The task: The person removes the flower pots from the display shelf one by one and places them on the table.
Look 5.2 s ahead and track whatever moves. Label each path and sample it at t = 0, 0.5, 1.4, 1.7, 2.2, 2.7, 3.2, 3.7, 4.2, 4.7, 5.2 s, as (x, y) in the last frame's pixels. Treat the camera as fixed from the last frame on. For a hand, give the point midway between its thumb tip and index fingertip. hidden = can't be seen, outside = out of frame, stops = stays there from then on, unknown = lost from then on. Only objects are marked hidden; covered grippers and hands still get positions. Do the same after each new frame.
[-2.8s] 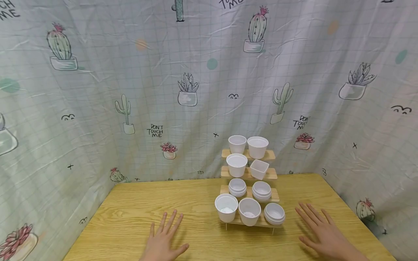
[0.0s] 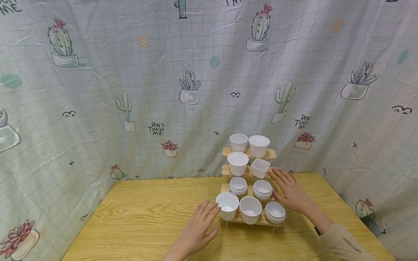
white round plastic flower pot: (227, 206) (227, 206) (228, 205) (228, 205) (228, 205) (226, 206) (223, 207) (218, 207) (210, 207) (203, 206) (198, 199)
left hand: (219, 219) (224, 214) (234, 205) (236, 205) (236, 206) (235, 207) (232, 210) (227, 210) (219, 211) (211, 209) (205, 201)

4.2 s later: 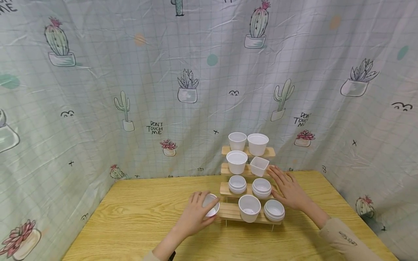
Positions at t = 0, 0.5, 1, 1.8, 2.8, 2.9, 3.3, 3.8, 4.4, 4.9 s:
white round plastic flower pot: (209, 206) (202, 205) (197, 198) (199, 188) (198, 185) (197, 185) (197, 186) (197, 188) stops
left hand: (218, 209) (210, 208) (204, 199) (206, 189) stops

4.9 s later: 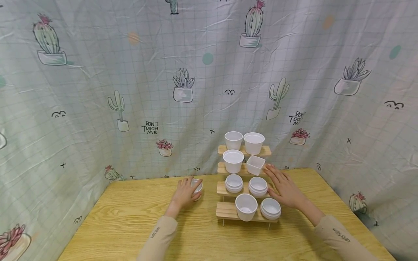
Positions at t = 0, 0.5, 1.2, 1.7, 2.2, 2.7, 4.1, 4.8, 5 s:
left hand: (200, 187) (205, 188) (211, 199) (220, 208) (232, 213) (246, 215) (258, 213) stops

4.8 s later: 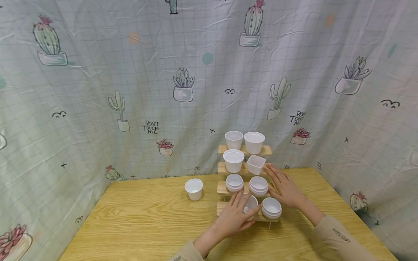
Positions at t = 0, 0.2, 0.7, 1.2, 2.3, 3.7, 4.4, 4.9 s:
white round plastic flower pot: (247, 207) (247, 207) (247, 208) (247, 208) (242, 210) (215, 210) (202, 208) (191, 205)
left hand: (258, 215) (258, 215) (258, 213) (258, 215) (254, 218) (225, 215) (211, 211) (200, 207)

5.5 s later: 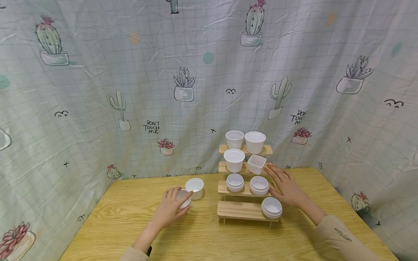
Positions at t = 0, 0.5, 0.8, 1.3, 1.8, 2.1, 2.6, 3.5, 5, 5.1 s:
white round plastic flower pot: (182, 200) (175, 194) (171, 189) (170, 186) (171, 188) (173, 188) stops
left hand: (190, 201) (182, 196) (178, 190) (177, 185) (178, 186) (179, 186) (180, 186) (181, 187) (195, 190) (198, 191)

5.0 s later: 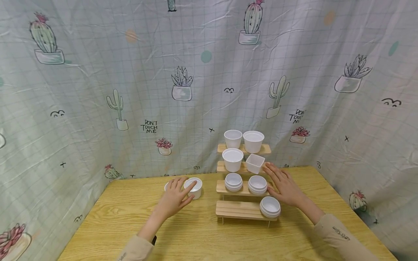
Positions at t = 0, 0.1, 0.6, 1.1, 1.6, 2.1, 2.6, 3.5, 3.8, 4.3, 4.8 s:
white squat ridged flower pot: (233, 182) (233, 182) (233, 182) (233, 182) (233, 182) (233, 182) (233, 183) (233, 184) (233, 185) (231, 189) (229, 193)
left hand: (194, 190) (196, 191) (211, 198) (228, 199) (235, 192) (239, 188) (242, 186) (241, 186) (241, 188) (239, 194) (236, 198)

